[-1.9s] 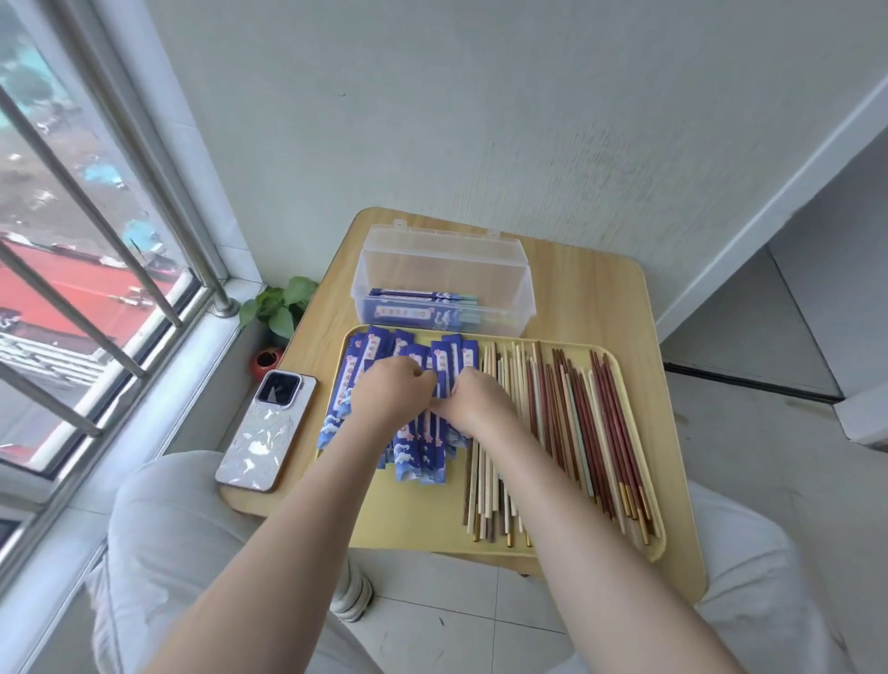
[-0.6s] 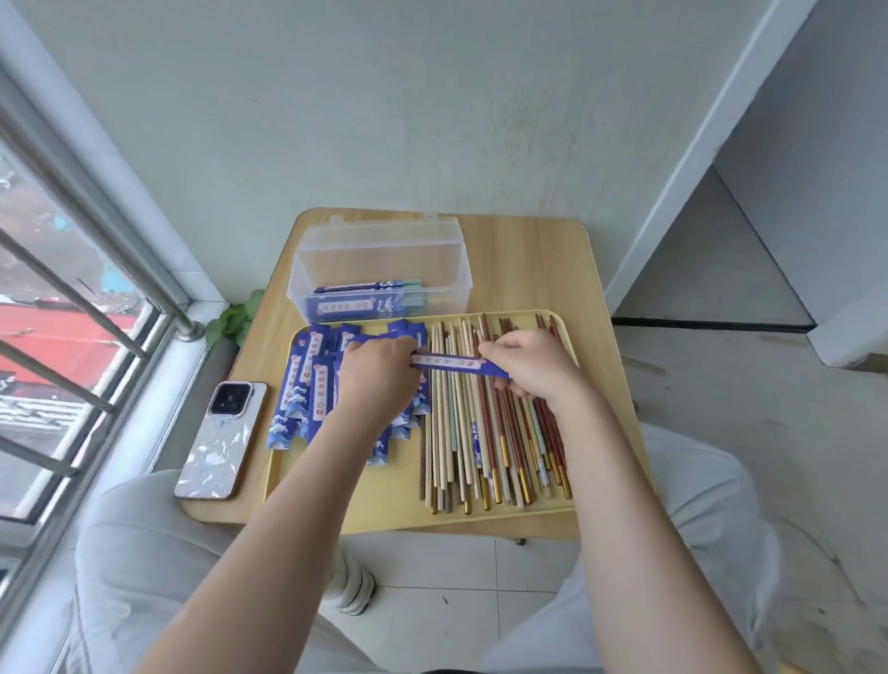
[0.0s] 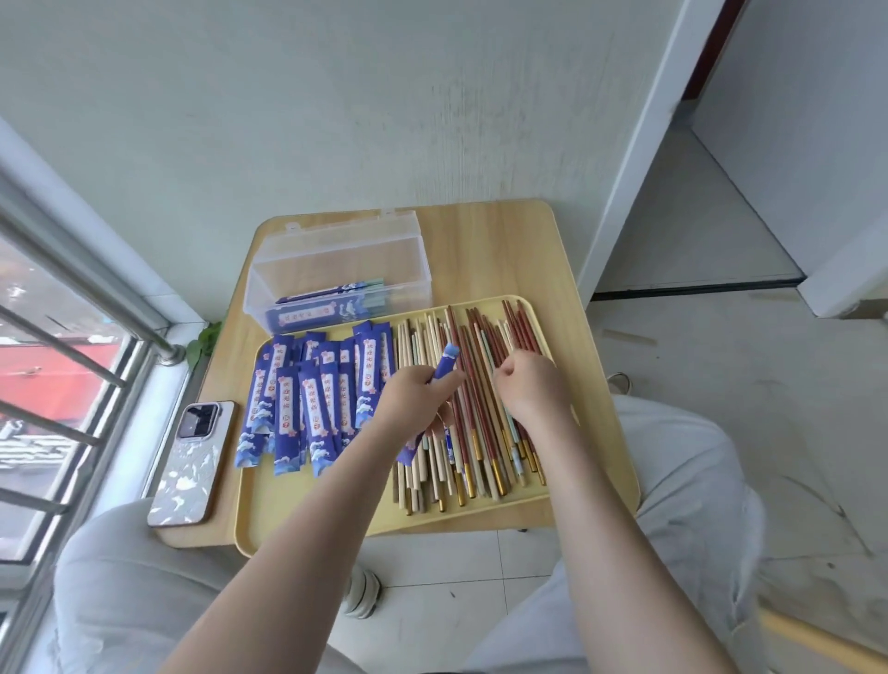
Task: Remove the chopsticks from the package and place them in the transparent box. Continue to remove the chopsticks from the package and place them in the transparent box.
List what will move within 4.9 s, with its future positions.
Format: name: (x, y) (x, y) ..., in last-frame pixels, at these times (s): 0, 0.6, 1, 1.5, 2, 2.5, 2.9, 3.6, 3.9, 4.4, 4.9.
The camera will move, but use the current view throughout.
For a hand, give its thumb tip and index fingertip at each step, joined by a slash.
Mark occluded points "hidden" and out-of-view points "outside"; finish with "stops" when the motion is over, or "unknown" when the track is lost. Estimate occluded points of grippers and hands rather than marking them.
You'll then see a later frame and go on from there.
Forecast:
blue paper chopstick sleeve: (429, 404) (429, 411) (428, 417) (408, 421) (394, 427) (396, 428) (386, 432) (387, 430) (392, 437) (391, 437) (391, 426)
mint green chopstick: (486, 354) (484, 373) (487, 359) (481, 288) (427, 312) (408, 367) (389, 401) (379, 406) (383, 411) (382, 411) (384, 402)
mint green chopstick: hidden hidden hidden hidden hidden hidden hidden hidden (422, 383) (421, 383) (400, 375)
left hand: (460, 374)/(445, 398) (461, 377)/(454, 403) (458, 386)/(451, 395) (443, 385)/(423, 400) (445, 372)/(431, 406) (405, 356)/(417, 383) (392, 355)/(413, 381) (370, 385)/(390, 390) (372, 386)/(390, 393) (371, 385)/(392, 393) (364, 380)/(392, 383)
right hand: (503, 364)/(507, 382) (488, 380)/(497, 390) (486, 345)/(481, 330) (476, 284)/(457, 303) (417, 312)/(410, 335) (430, 334)/(410, 324) (426, 339)/(402, 325) (430, 393)/(432, 372) (416, 400)/(427, 384) (414, 405)/(428, 376) (411, 361)/(396, 357)

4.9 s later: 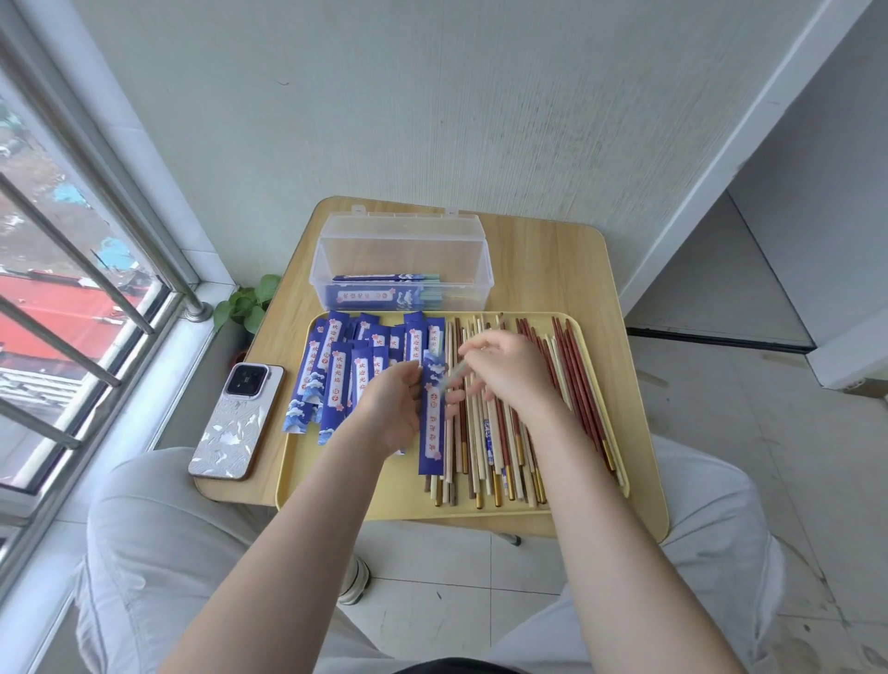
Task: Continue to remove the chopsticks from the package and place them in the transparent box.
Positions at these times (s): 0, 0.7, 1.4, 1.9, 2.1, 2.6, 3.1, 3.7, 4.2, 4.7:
blue paper chopstick sleeve: (433, 418) (444, 418) (443, 406) (426, 254) (418, 251) (377, 275) stops
mint green chopstick: (433, 393) (449, 395) (445, 378) (449, 244) (437, 243) (392, 272) (392, 272) hidden hidden hidden
mint green chopstick: (459, 370) (503, 291) (450, 378) (450, 247) (437, 247) (392, 274) (392, 274) hidden hidden hidden
blue paper chopstick sleeve: hidden hidden hidden hidden hidden (412, 362) (414, 360) (435, 349) (427, 404) (432, 413)
left hand: (420, 368)/(443, 376) (449, 372)/(468, 374) (450, 358)/(468, 363) (377, 234)/(385, 220) (378, 280)/(372, 258) (379, 305)/(371, 268) (387, 360)/(398, 361) (454, 352)/(428, 359) (450, 372)/(428, 402) (446, 370)/(432, 399)
right hand: (473, 358)/(459, 352) (508, 287)/(492, 296) (464, 316)/(454, 318) (500, 239)/(500, 234) (487, 245)/(486, 241) (454, 249)/(447, 242) (413, 370)/(426, 373) (470, 321)/(473, 332) (458, 407)/(463, 405) (444, 418)/(451, 398)

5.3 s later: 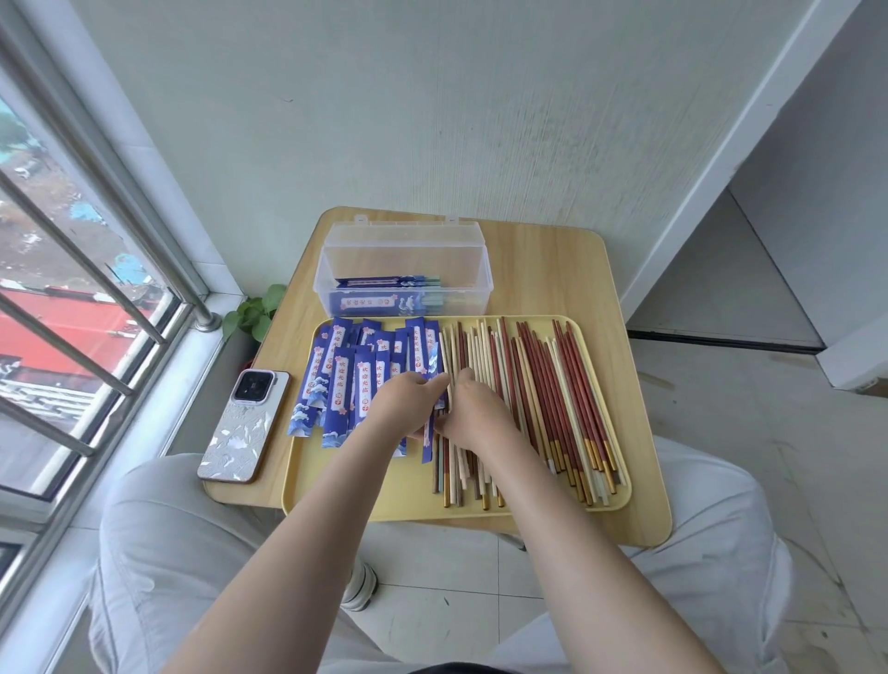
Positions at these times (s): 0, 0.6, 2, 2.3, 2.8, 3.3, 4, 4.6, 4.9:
blue paper chopstick sleeve: (431, 414) (425, 402) (435, 404) (424, 430) (419, 449) (422, 449) (421, 439) (430, 443) (429, 444)
pale bamboo chopstick: (450, 389) (456, 382) (462, 337) (449, 369) (439, 393) (441, 389) (441, 378) (462, 384) (465, 383)
pale bamboo chopstick: hidden hidden hidden hidden (475, 401) (484, 393) (507, 300) (492, 329) (494, 341)
left hand: (445, 373)/(432, 403) (441, 382)/(422, 373) (471, 383)/(456, 382) (462, 391)/(457, 397) (443, 389)/(446, 400) (443, 391)/(450, 403) (429, 371)/(451, 395) (456, 376)/(472, 409) (458, 378)/(471, 412)
right hand: (439, 417)/(461, 380) (476, 372)/(456, 374) (464, 331)/(462, 337) (484, 317)/(490, 291) (479, 408)/(487, 408) (484, 392)/(486, 390) (511, 297)/(488, 301) (494, 316)/(505, 299) (519, 300)/(552, 262)

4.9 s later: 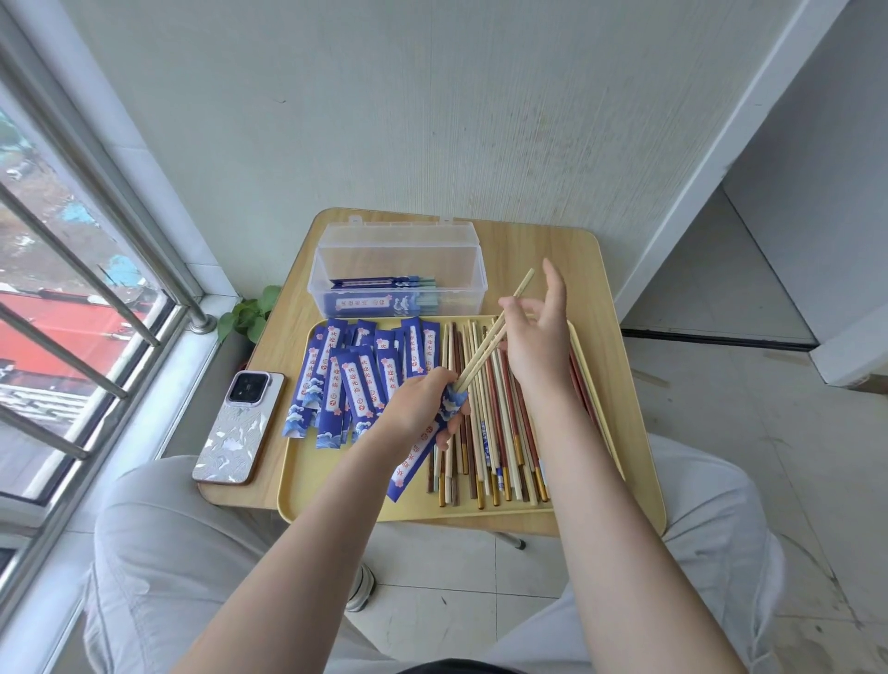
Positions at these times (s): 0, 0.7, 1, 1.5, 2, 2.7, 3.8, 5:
blue paper chopstick sleeve: (423, 445) (415, 400) (398, 288) (370, 280) stops
pale bamboo chopstick: (459, 384) (448, 353) (449, 278) (411, 268) (410, 280) stops
pale bamboo chopstick: (487, 341) (452, 355) (450, 281) (410, 271) (410, 282) stops
blue paper chopstick sleeve: hidden hidden hidden hidden (428, 351) (418, 356) (466, 402) (427, 423)
red-brown chopstick with gold end: hidden hidden hidden hidden hidden hidden (530, 391) (526, 285)
left hand: (452, 378)/(465, 411) (433, 346)/(444, 373) (406, 261)/(403, 255) (387, 319)/(369, 277) (382, 317)/(369, 282) (377, 372)/(375, 382) (480, 370)/(476, 390) (472, 388)/(451, 396)
right hand: (512, 300)/(544, 262) (501, 304)/(486, 298) (519, 262)/(517, 256) (468, 254)/(466, 247) (469, 273)/(456, 267) (424, 370)/(433, 369) (527, 381)/(536, 379) (520, 285)/(503, 304)

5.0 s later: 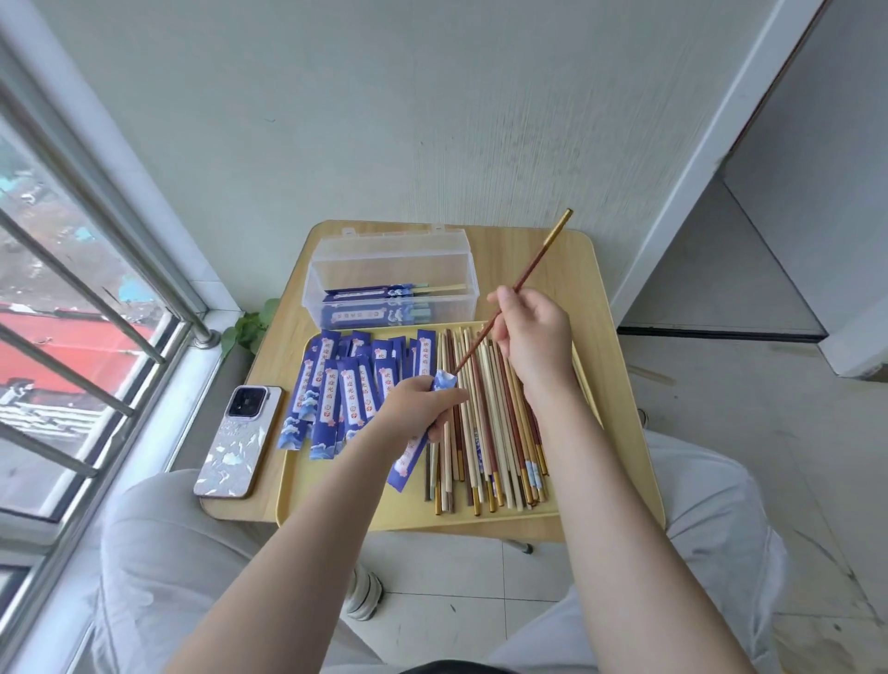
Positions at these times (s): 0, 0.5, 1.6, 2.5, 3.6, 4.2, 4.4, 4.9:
blue paper chopstick sleeve: (420, 432) (418, 439) (417, 447) (426, 448) (431, 448) (437, 451) (428, 411) (376, 274)
red-brown chopstick with gold end: (512, 292) (522, 297) (422, 375) (453, 385) (475, 387) (465, 380) (464, 359) (427, 263)
red-brown chopstick with gold end: hidden hidden (478, 394) (517, 297) (509, 345) (469, 383) (466, 361) (427, 268)
left hand: (464, 395)/(444, 404) (458, 408)/(451, 411) (424, 375)/(439, 387) (450, 375)/(464, 413) (460, 383)/(470, 420) (465, 376)/(474, 398) (459, 358)/(462, 380) (419, 260)/(413, 240)
right hand: (505, 292)/(490, 311) (520, 285)/(502, 304) (472, 368)/(472, 349) (509, 301)/(493, 320) (528, 306)/(561, 264) (502, 324)/(510, 306) (511, 308)/(502, 312) (495, 252)/(496, 247)

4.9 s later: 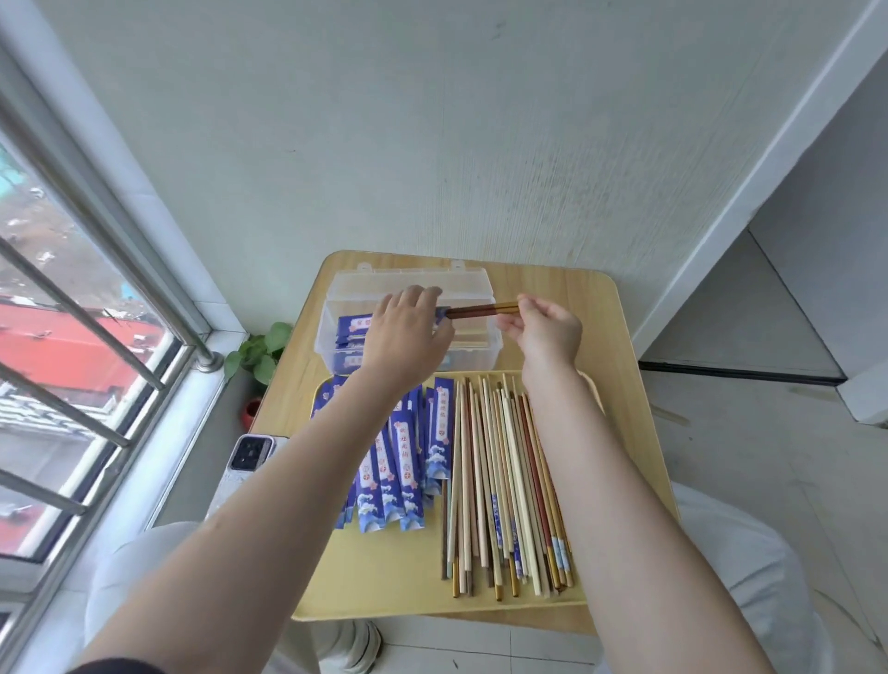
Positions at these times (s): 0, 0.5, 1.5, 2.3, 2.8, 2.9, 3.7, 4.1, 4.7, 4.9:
blue paper chopstick sleeve: (395, 321) (383, 336) stops
red-brown chopstick with gold end: (448, 310) (425, 336) stops
red-brown chopstick with gold end: (448, 315) (425, 339) stops
blue paper chopstick sleeve: (441, 424) (441, 424) (442, 407) (482, 436) (493, 464) (492, 465) (488, 464) (489, 465) (485, 467) (475, 452)
wooden chopstick with pale blue end: hidden hidden hidden (545, 480) (545, 480) (545, 480) (551, 474) (548, 467) (531, 463) (522, 450)
left hand: (443, 312)/(436, 289) (420, 346)/(408, 333) (405, 438)/(398, 440) (508, 407)/(488, 434) (507, 426)/(514, 468) (507, 426)/(513, 467) (503, 427)/(508, 461) (504, 427)/(509, 463) (499, 423)/(505, 458) (488, 403)/(506, 428)
right hand: (523, 306)/(524, 300) (496, 313)/(482, 304) (441, 432)/(455, 431) (550, 439)/(552, 438) (541, 457)/(551, 455) (526, 456)/(552, 447) (541, 458)/(546, 443) (548, 453)/(554, 434) (534, 446)/(522, 424) (515, 430)/(514, 415)

